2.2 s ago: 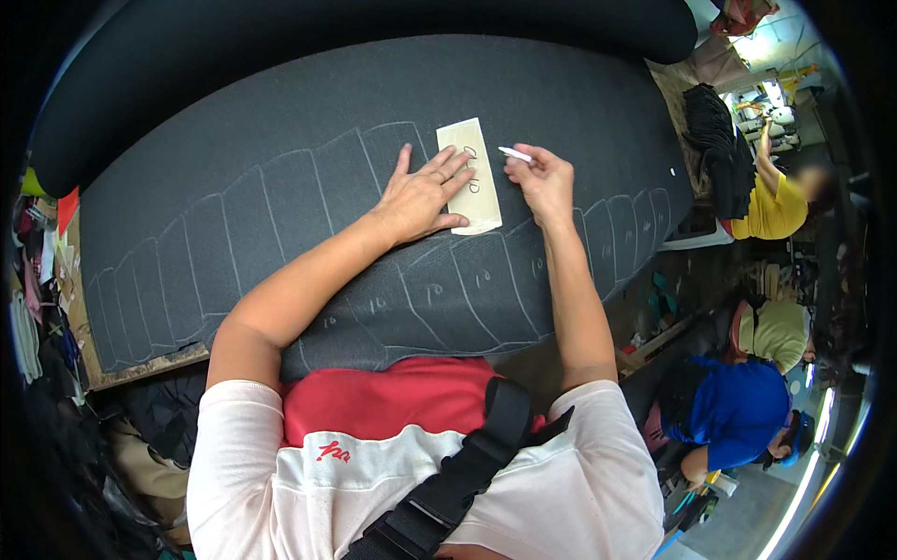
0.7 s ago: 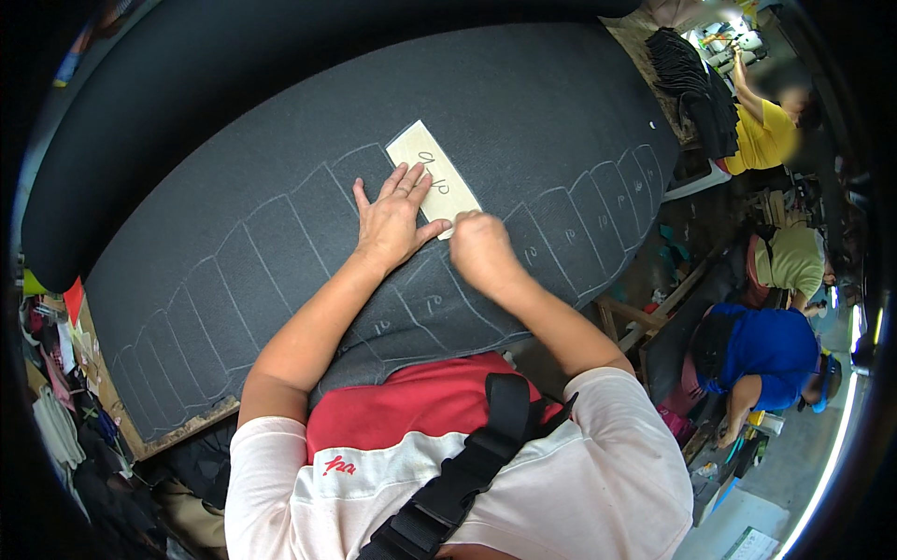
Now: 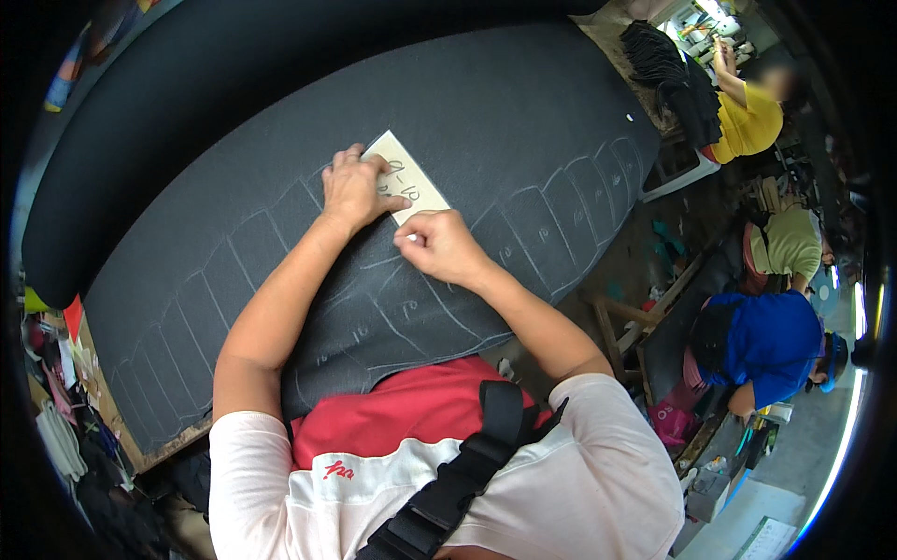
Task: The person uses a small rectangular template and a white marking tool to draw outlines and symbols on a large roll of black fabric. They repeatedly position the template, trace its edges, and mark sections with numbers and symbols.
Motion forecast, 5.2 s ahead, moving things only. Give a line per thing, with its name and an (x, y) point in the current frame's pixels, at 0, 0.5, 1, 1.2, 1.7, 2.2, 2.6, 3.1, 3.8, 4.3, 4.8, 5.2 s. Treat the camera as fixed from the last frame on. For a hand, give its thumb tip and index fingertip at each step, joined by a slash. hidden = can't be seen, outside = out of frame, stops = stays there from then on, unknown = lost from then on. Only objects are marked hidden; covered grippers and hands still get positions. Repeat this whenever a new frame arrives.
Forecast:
white marking chalk: (412, 238) (499, 193) (434, 166) (416, 145) (384, 129) (377, 134) (401, 143) (476, 148) (504, 145) (499, 151) (496, 156) (422, 120)
cream and tan card template marked 9-10: (404, 181) (421, 120) (417, 158) (417, 158) (417, 158) (417, 158) (417, 158) (417, 158) (417, 158) (448, 173) stops
left hand: (401, 206)/(382, 165) (433, 168)/(439, 152) (427, 164)/(428, 157) (396, 151)/(399, 137) (369, 138)/(368, 118) (375, 142)/(365, 113) (384, 147)/(366, 106) (124, 334)/(92, 87) (364, 119)/(351, 51) (451, 210)/(430, 164) (446, 199)/(425, 155) (449, 196)/(424, 153)
right hand: (402, 241)/(402, 239) (493, 191)/(489, 186) (439, 160)/(434, 157) (427, 149)/(423, 138) (404, 139)/(402, 117) (396, 147)/(397, 129) (415, 150)/(414, 137) (478, 156)/(478, 150) (506, 151)/(504, 146) (502, 157)/(501, 152) (495, 155)/(496, 151) (418, 118)/(421, 114)

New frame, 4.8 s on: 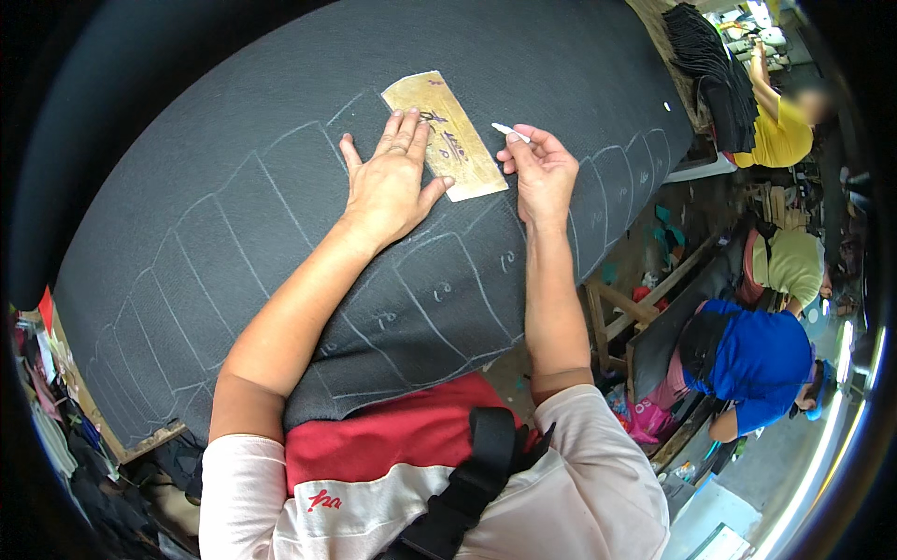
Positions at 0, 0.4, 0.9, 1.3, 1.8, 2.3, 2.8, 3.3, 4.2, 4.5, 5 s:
white marking chalk: (510, 133) (419, 78) (450, 62) (494, 142) (575, 171) (544, 180) (550, 121) (518, 90) (556, 161) (576, 139) (614, 94)
cream and tan card template marked 9-10: (444, 136) (445, 138) (447, 137) (442, 136) (444, 135) (443, 134) (501, 115) (491, 118) (492, 120) (490, 117) (555, 60)
left hand: (441, 180)/(419, 122) (445, 177)/(419, 119) (445, 184)/(423, 122) (444, 182)/(421, 121) (441, 177)/(421, 118) (428, 170)/(404, 107) (509, 186)/(517, 159) (506, 159)/(493, 106) (506, 157)/(492, 106) (501, 159)/(486, 104) (565, 117)/(582, 119)
right hand: (509, 132)/(511, 126) (415, 75)/(419, 70) (444, 60)/(450, 57) (487, 141)/(491, 142) (571, 165)/(572, 164) (538, 176)/(542, 173) (535, 129)/(545, 109) (518, 92)/(518, 79) (553, 157)/(553, 158) (490, 187)/(496, 192) (633, 110)/(617, 92)

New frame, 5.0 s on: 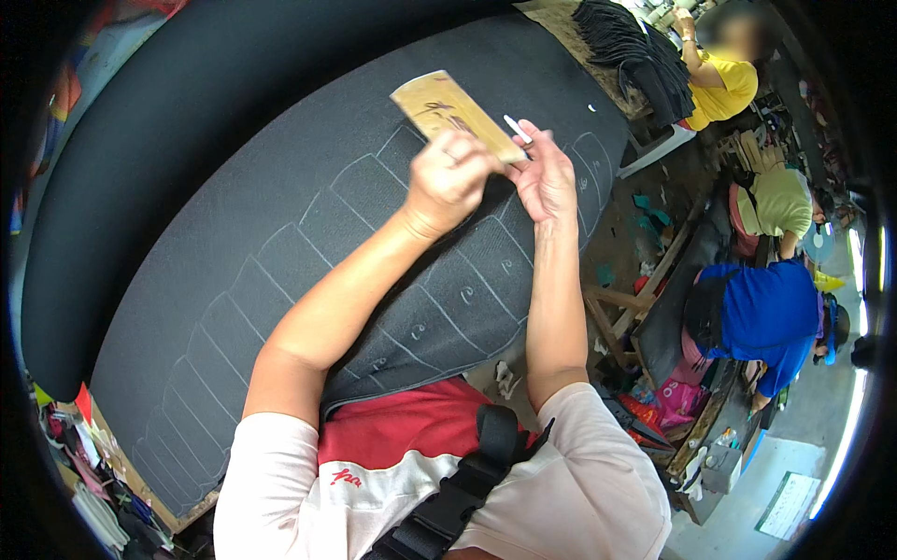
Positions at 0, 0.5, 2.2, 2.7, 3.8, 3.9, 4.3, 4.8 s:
white marking chalk: (517, 129) (493, 145) (487, 182) (532, 136) (536, 124) (516, 113) (478, 89) (542, 150)
cream and tan card template marked 9-10: (457, 120) (461, 149) (468, 151) (507, 130) (500, 130) (497, 130) (486, 124) (499, 129)
left hand: (477, 167)/(488, 165) (474, 185)/(461, 149) (454, 150)/(435, 122) (515, 165)/(532, 162) (509, 165)/(497, 134) stops
right hand: (536, 137)/(521, 125) (489, 158)/(487, 138) (490, 184)/(485, 180) (526, 142)/(529, 124) (533, 126)/(533, 120) (516, 115)/(515, 107) (474, 91)/(474, 88) (542, 145)/(544, 148)

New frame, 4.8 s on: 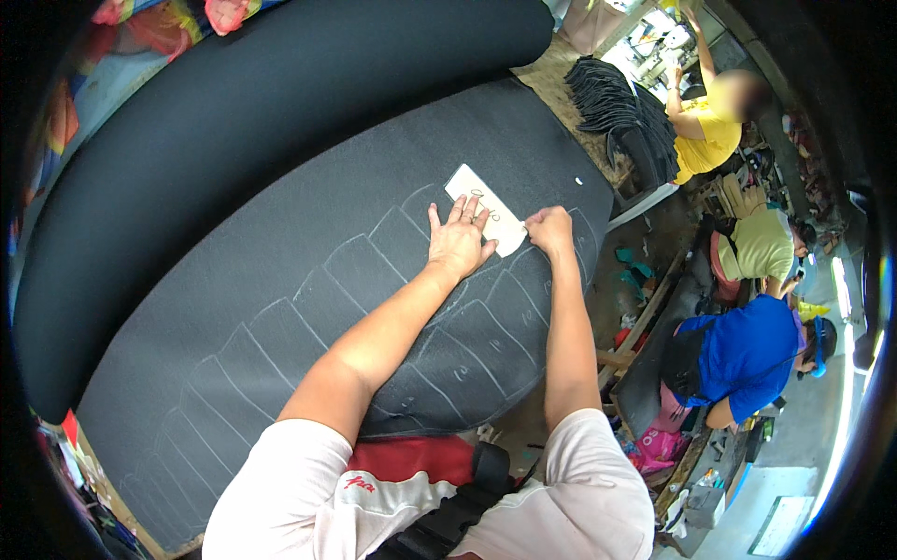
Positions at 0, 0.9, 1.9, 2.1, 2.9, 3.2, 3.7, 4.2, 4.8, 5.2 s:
white marking chalk: (527, 224) (490, 244) (138, 498) (133, 496) (145, 495) (150, 487) (160, 472) (173, 454) (188, 432) (219, 446)
cream and tan card template marked 9-10: (486, 210) (465, 218) stops
left hand: (493, 242)/(483, 209) (228, 363)/(188, 337) (146, 515)/(148, 520) stops
right hand: (527, 220)/(529, 222) (483, 244)/(487, 236) (138, 500)/(136, 497) (134, 500)/(133, 494) (146, 494)/(148, 490) (152, 486)/(153, 483) (159, 471)/(159, 465) (171, 454)/(175, 449) (189, 433)/(191, 429) (222, 445)/(223, 442)

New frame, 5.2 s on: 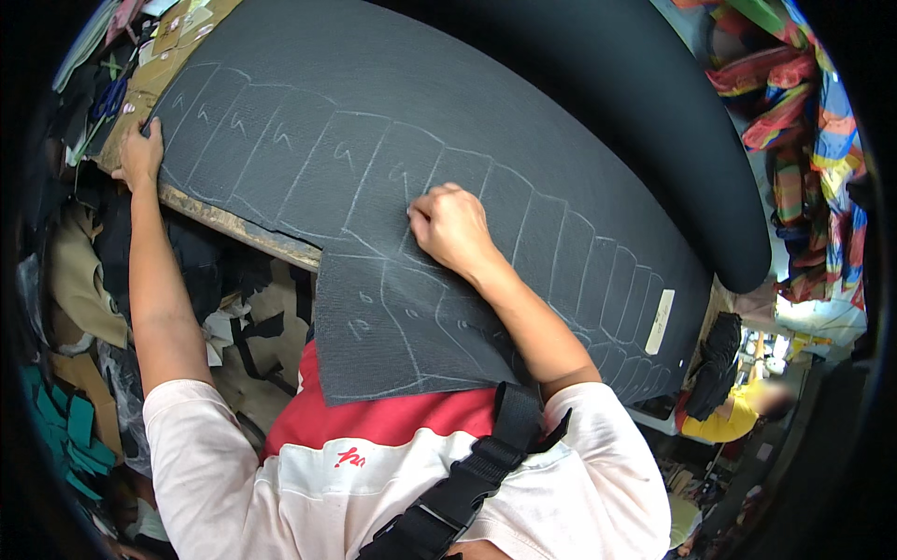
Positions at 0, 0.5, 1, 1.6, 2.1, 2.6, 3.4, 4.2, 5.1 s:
white marking chalk: (411, 210) (455, 206) (498, 214) (521, 240) (565, 254) (594, 279) (608, 300) (652, 355) (410, 320)
left hand: (154, 119)/(139, 120) (152, 119)/(136, 122) (149, 119)/(134, 121) (146, 121)/(131, 124) (147, 119)/(133, 123) (147, 120)/(133, 125) (146, 121)/(132, 126) (193, 162)/(188, 157) (328, 254)/(316, 236)
right hand: (419, 213)/(419, 213) (459, 216)/(460, 214) (500, 224)/(501, 217) (527, 244)/(528, 238) (566, 259)/(567, 256) (591, 281)/(589, 277) (608, 296)/(607, 295) (652, 341)/(654, 339) (416, 339)/(408, 325)

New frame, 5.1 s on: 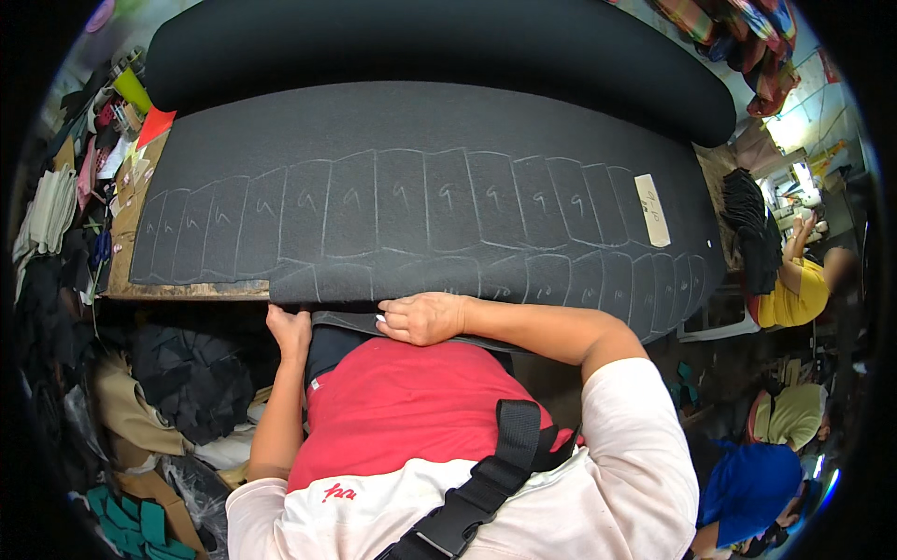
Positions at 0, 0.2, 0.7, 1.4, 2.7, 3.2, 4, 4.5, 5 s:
white marking chalk: (381, 319) (379, 316) (347, 252) hidden (298, 142) (356, 128) (414, 40) (409, 51) (415, 48)
cream and tan card template marked 9-10: (652, 210) (652, 210) (652, 210) (585, 171) (146, 134) stops
cream and tan card template with dark scribbles: hidden hidden hidden hidden (102, 192) (255, 113) (382, 150) stops
left hand: (306, 300)/(291, 290) (304, 289)/(292, 286) (224, 327)/(212, 329) (219, 246)/(214, 246) (106, 197)/(103, 204) (223, 136)/(228, 131) (400, 36)/(405, 29) (402, 52)/(404, 38) (403, 53)/(405, 37)
right hand: (397, 335)/(381, 324) (396, 330)/(382, 320) (360, 257)/(341, 242) (593, 190)/(614, 184) (289, 171)/(292, 152) (358, 124)/(352, 124) (429, 46)/(427, 32) (420, 56)/(418, 48) (425, 59)/(429, 44)

